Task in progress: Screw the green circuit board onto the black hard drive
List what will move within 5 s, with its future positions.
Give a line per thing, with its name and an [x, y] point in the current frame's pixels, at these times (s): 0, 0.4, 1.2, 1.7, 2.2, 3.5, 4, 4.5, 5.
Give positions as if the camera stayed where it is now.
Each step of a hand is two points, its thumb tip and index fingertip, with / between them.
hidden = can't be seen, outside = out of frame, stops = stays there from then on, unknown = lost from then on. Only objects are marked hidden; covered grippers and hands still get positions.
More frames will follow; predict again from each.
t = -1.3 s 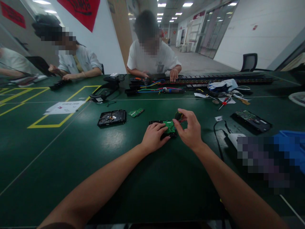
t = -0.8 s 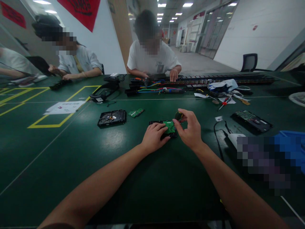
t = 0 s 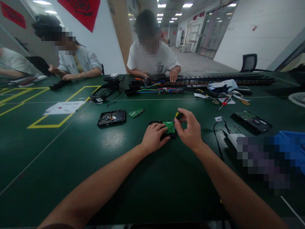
black and yellow screwdriver: [178, 116] [181, 116] [188, 125] [187, 127] [187, 129] [193, 118] [195, 119] [195, 116] [184, 117]
left hand: [170, 138]/[170, 129] [170, 138]/[170, 129] [170, 138]/[169, 128] [169, 138]/[169, 128] [169, 138]/[169, 128] [169, 137]/[168, 125] [171, 138]/[166, 124] [171, 140]/[169, 126] [171, 139]/[170, 130]
right hand: [178, 121]/[179, 109] [180, 120]/[181, 108] [186, 125]/[184, 122] [185, 127]/[185, 127] [185, 127]/[185, 128] [189, 120]/[193, 112] [192, 124]/[199, 108] [190, 122]/[201, 106] [179, 122]/[186, 106]

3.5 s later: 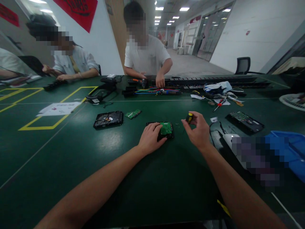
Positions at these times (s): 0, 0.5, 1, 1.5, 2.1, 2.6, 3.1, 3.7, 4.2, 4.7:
black and yellow screwdriver: [189, 118] [191, 120] [191, 117] [180, 117] [178, 120] stops
left hand: [166, 138]/[164, 126] [168, 138]/[162, 124] [168, 140]/[166, 127] [168, 139]/[167, 131] stops
right hand: [185, 121]/[189, 113] [188, 125]/[195, 109] [186, 122]/[196, 107] [175, 122]/[182, 107] [174, 125]/[182, 110] [173, 125]/[181, 110] [173, 125]/[180, 109] [176, 125]/[176, 111] [172, 125]/[173, 112] [175, 125]/[177, 110]

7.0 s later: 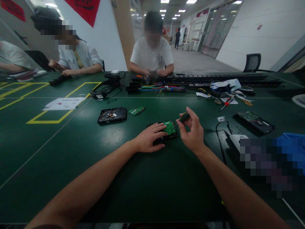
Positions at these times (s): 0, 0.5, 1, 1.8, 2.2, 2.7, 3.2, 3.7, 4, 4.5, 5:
right hand: [180, 124]/[188, 108] [180, 124]/[187, 108] [180, 124]/[187, 108] [180, 123]/[187, 108] [179, 124]/[186, 108] [179, 124]/[186, 107] [178, 125]/[182, 108] stops

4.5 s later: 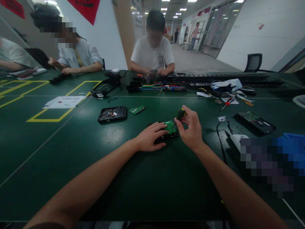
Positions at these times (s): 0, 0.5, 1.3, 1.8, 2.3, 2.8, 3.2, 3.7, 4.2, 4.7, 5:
right hand: [179, 121]/[184, 106] [178, 121]/[184, 105] [178, 119]/[183, 102] [176, 119]/[180, 103] [180, 121]/[180, 107] [180, 121]/[179, 108] [179, 121]/[178, 111] [177, 122]/[177, 110] [180, 121]/[178, 110] [176, 122]/[183, 113] [179, 121]/[180, 108]

